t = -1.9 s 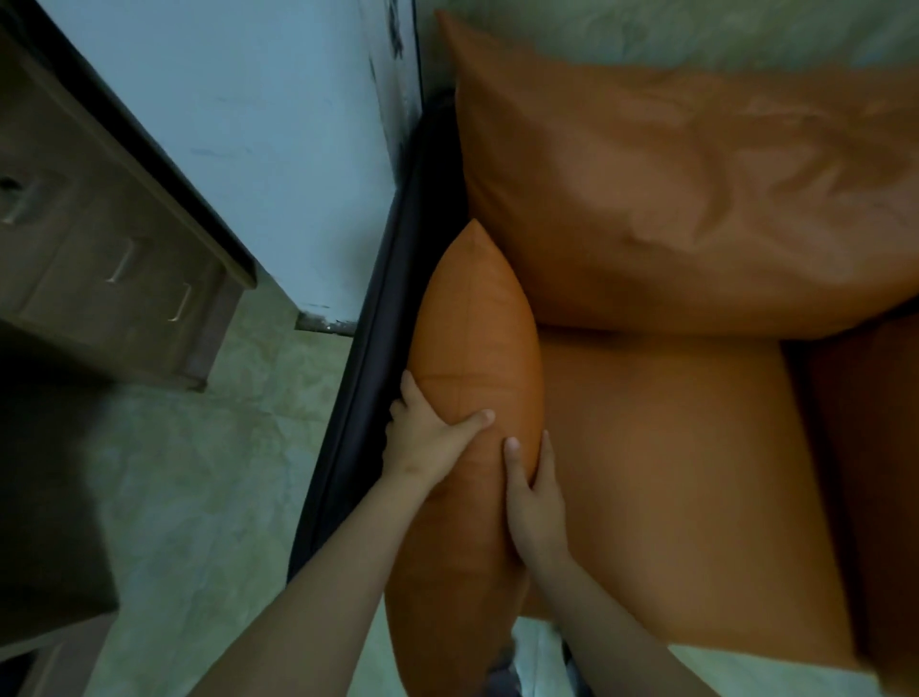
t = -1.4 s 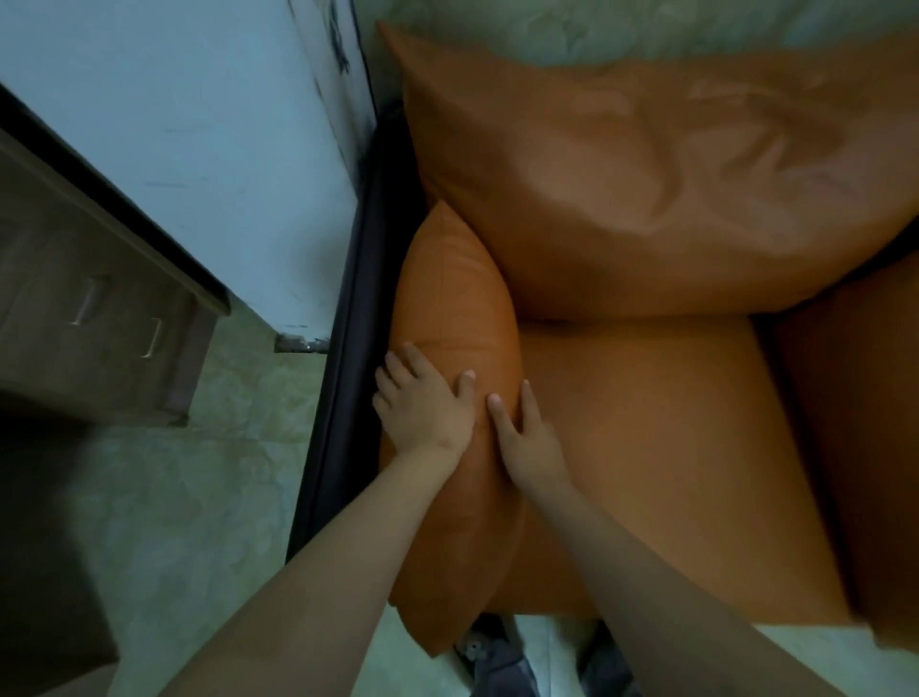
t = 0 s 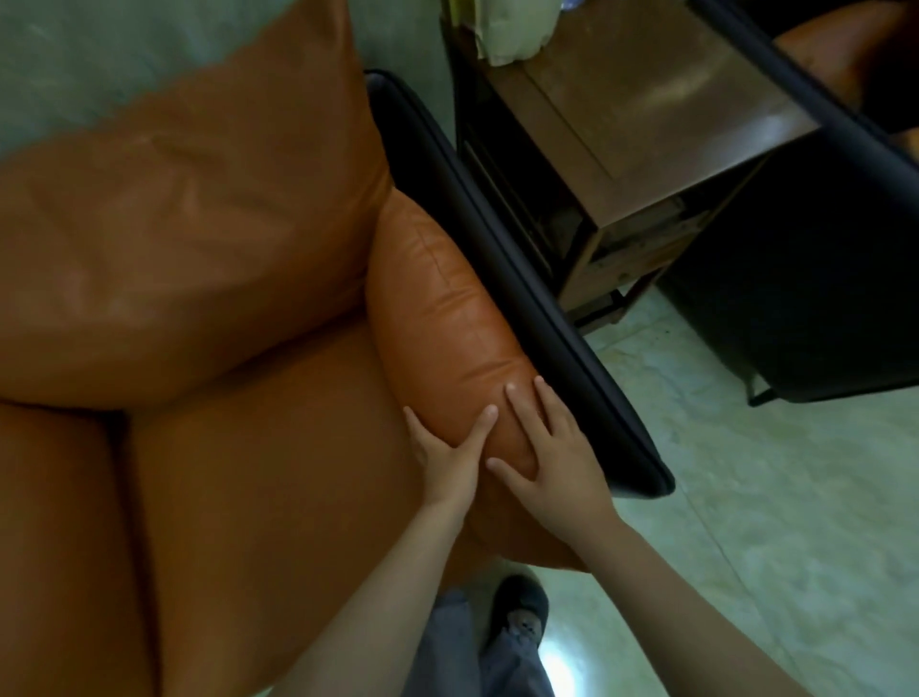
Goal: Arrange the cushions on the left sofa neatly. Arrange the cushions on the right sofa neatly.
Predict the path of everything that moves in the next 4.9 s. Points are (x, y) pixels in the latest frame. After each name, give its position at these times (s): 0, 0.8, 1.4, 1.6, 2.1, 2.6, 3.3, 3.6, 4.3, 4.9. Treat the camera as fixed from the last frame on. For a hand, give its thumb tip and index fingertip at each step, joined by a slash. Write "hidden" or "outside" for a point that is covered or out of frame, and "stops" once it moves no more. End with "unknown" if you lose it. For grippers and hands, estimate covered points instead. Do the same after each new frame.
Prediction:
small orange leather cushion: (467, 374) (449, 345) (478, 350) (478, 350) (478, 350) (478, 350) (478, 350) (478, 350) (478, 350) hidden
left hand: (492, 405)/(407, 403) (453, 348)/(385, 327) (752, 357)/(697, 213) outside outside outside outside outside outside outside
right hand: (486, 457)/(512, 380) (470, 395)/(493, 325) (780, 413)/(830, 281) outside outside outside outside outside outside outside

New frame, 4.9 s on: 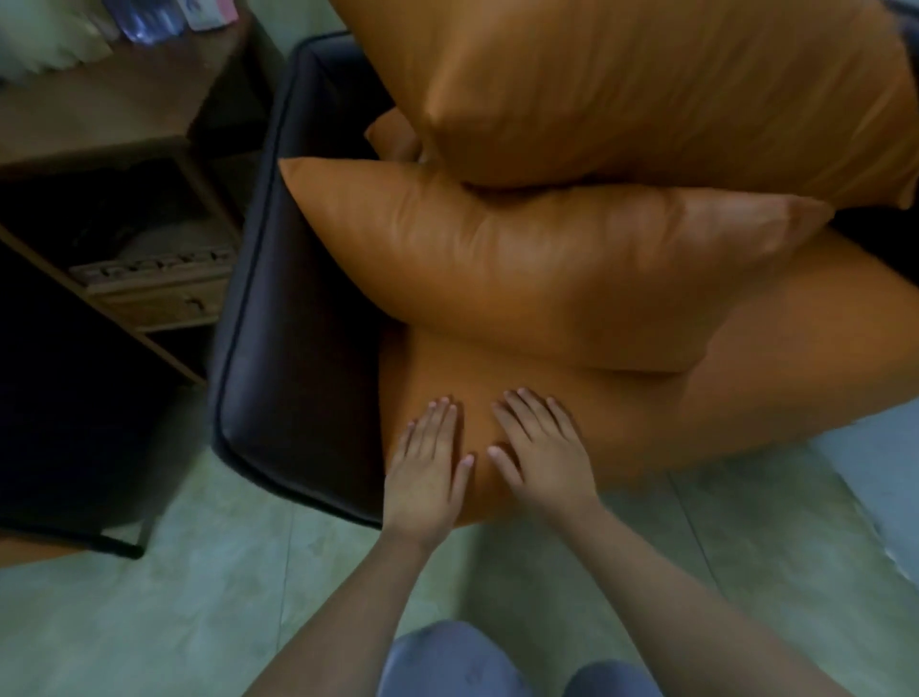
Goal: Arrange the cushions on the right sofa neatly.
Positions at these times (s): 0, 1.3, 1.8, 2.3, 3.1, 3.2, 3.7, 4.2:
small orange leather cushion: (553, 266) (553, 266) (553, 266) (553, 266) (553, 266) (553, 266) (553, 266) (505, 212)
orange leather seat cushion: (646, 395) (580, 389) (623, 376) (604, 370) (658, 355) stops
left hand: (471, 454)/(451, 412) (417, 404)/(406, 372) (507, 398)/(488, 365) (504, 394)/(487, 361) (384, 373)/(372, 363) (351, 347)/(342, 346) (378, 220)/(295, 147) (597, 164)/(468, 203)
right hand: (491, 446)/(498, 412) (446, 406)/(450, 372) (561, 392)/(559, 371) (585, 381)/(588, 354) (435, 402)/(443, 391) (423, 361)/(434, 341) (462, 278)/(506, 183) (600, 233)/(631, 153)

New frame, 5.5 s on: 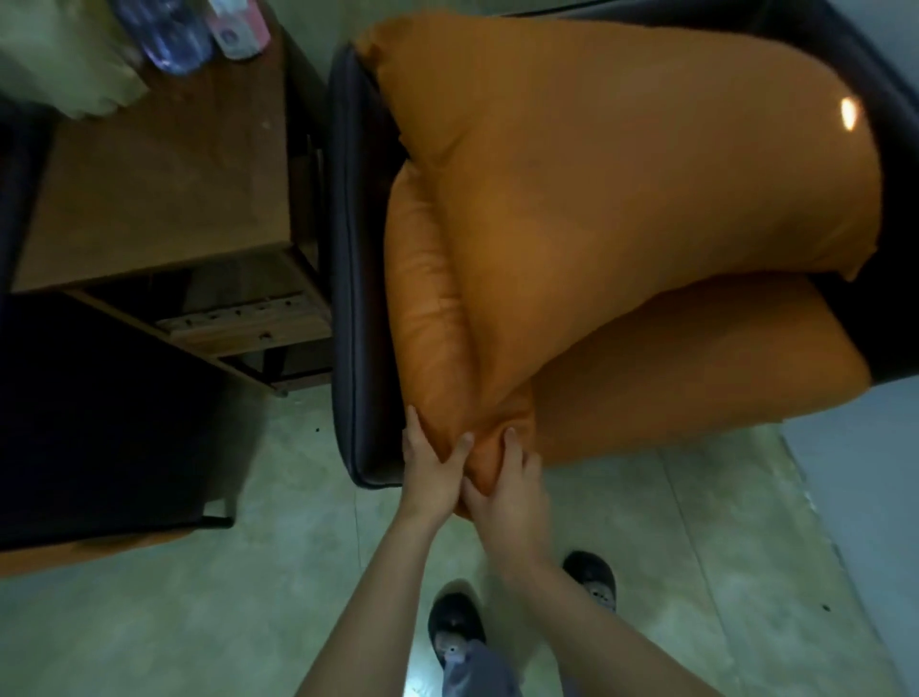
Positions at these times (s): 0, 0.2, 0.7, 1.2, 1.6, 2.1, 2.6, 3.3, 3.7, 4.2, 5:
small orange leather cushion with white zipper: (424, 174) (424, 174) (424, 174) (424, 174) (424, 174) (424, 174) (424, 174) (515, 165) (511, 175) (518, 164) (524, 144)
left hand: (471, 427)/(410, 398) (469, 434)/(408, 409) (529, 425)/(453, 340) (725, 263)/(621, 135) (696, 99)/outside outside outside (567, 123)/(531, 95) (564, 132)/(530, 105) (569, 115)/(545, 89) (565, 106)/(530, 67)
right hand: (459, 467)/(508, 423) (456, 469)/(515, 430) (544, 453)/(596, 362) (822, 264)/(882, 133) (764, 89)/outside (662, 7)/outside (604, 13)/outside (572, 114)/(583, 86) (568, 132)/(560, 101) (571, 114)/(574, 87) (573, 104)/(575, 54)

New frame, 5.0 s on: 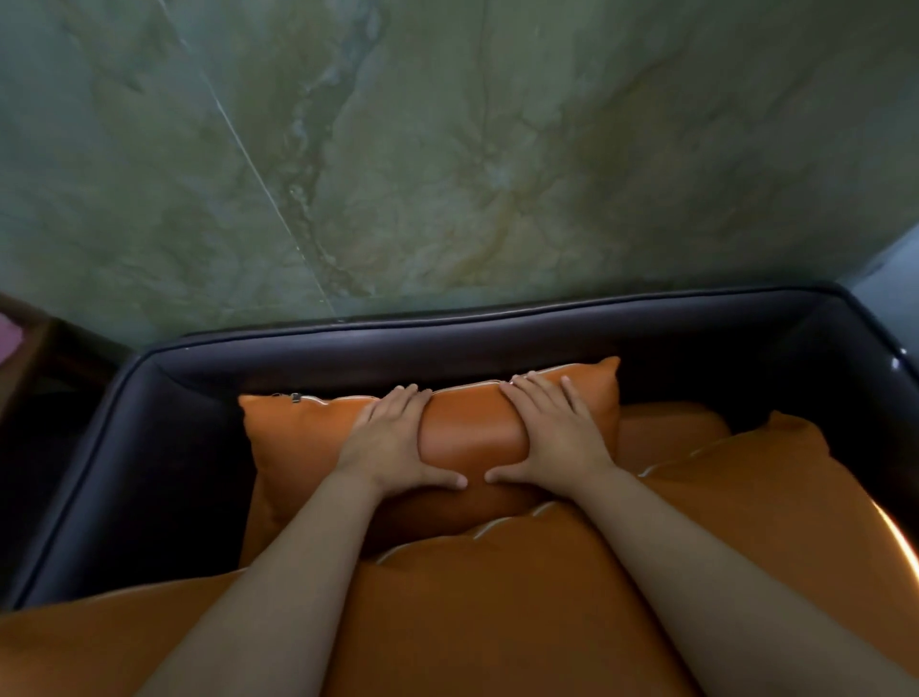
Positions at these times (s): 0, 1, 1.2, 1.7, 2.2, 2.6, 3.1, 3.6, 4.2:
small orange leather cushion with white zipper: (435, 453) (437, 447) (444, 414) hidden hidden hidden hidden hidden hidden
left hand: (467, 478)/(431, 382) (475, 456)/(428, 387) (490, 430)/(433, 335) unknown
right hand: (483, 468)/(500, 375) (503, 462)/(524, 411) (525, 419)/(564, 361) unknown

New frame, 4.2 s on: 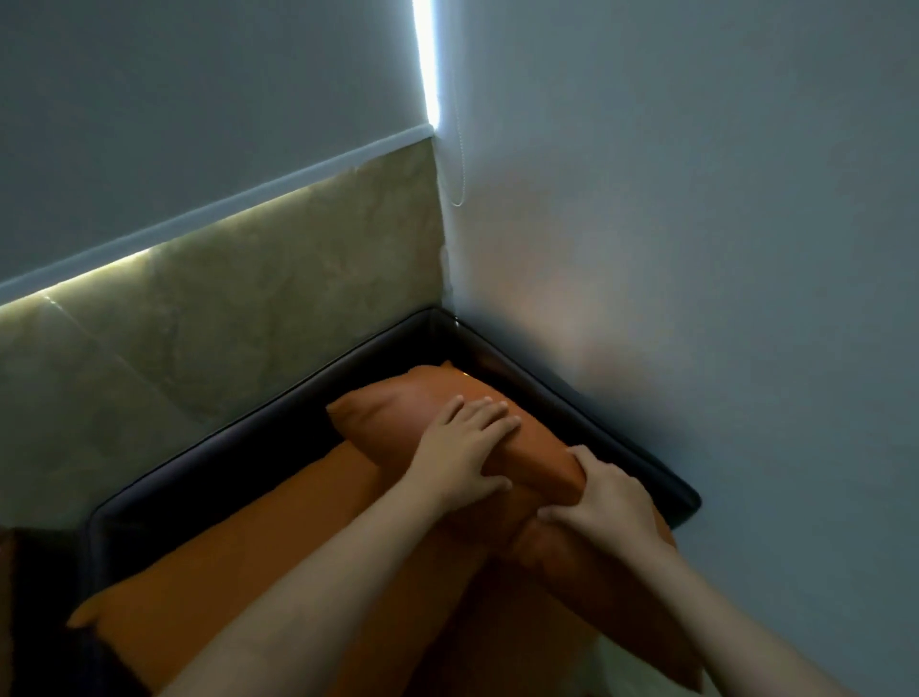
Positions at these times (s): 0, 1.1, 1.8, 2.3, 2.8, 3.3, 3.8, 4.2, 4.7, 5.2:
small orange leather cushion with white zipper: (524, 481) (592, 513) (640, 592) (613, 607) (567, 520) stops
large orange back cushion: (294, 575) (294, 575) (294, 575) (294, 575) (294, 575) (294, 575) (294, 575) (329, 483) (331, 484) (338, 478)
left hand: (512, 477)/(521, 408) (627, 519)/(563, 531) (682, 588)/(605, 594) (619, 587)/(594, 594) (577, 525)/(539, 533) (528, 562)/(479, 531) (390, 640)/(338, 573) (263, 613)/(229, 528) (315, 592)/(283, 506) (309, 537)/(309, 484)
right hand: (530, 506)/(557, 446) (625, 535)/(648, 490) (678, 611)/(694, 572) (649, 598)/(664, 575) (595, 505)/(604, 483) (528, 560)/(525, 506) (404, 609)/(390, 539) (332, 581)/(312, 503) (351, 542)/(327, 479) (411, 499)/(379, 440)

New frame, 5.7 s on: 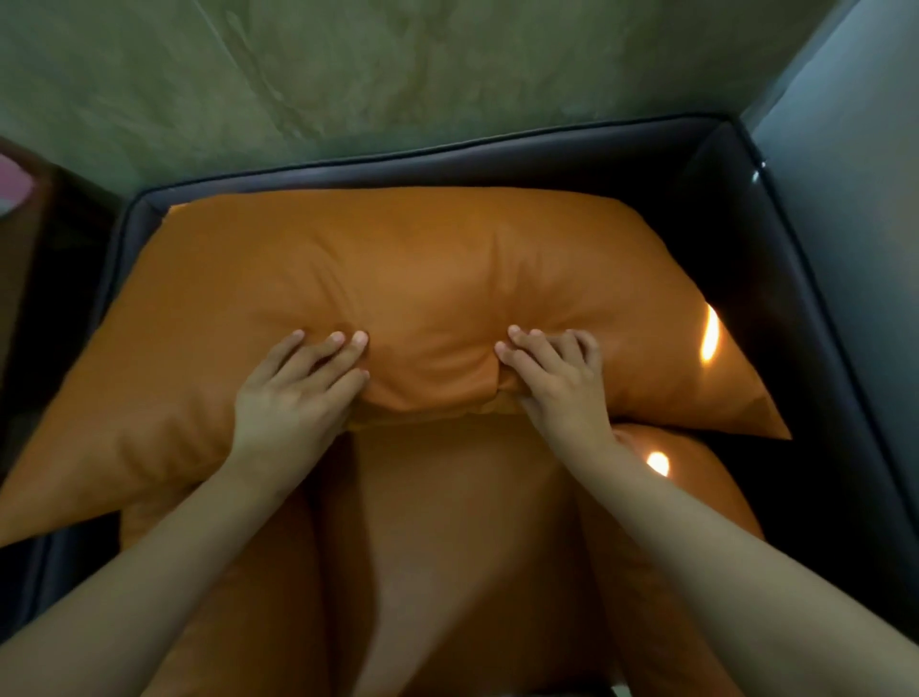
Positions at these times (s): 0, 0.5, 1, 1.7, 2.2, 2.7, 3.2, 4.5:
small orange leather cushion: (237, 611) (237, 611) (237, 611) (237, 611) (237, 611) (237, 611) (195, 636) outside
small orange leather cushion with white zipper: (682, 560) (682, 560) (682, 560) (682, 560) (682, 560) (682, 560) (682, 560) (678, 611)
large orange back cushion: (424, 309) (428, 310) (424, 278) (424, 269) (439, 279) (432, 268) stops
left hand: (350, 373)/(352, 371) (315, 223)/(310, 217) (351, 259)/(308, 201) (354, 215)/(319, 173) (346, 303)/(304, 240) (188, 597)/(107, 551) (187, 672)/(125, 643) outside/(589, 639)
right hand: (514, 377)/(505, 344) (515, 206)/(521, 206) (431, 239)/(465, 181) (431, 196)/(455, 150) (388, 284)/(429, 215) (193, 606)/(270, 509) outside/(280, 625) outside

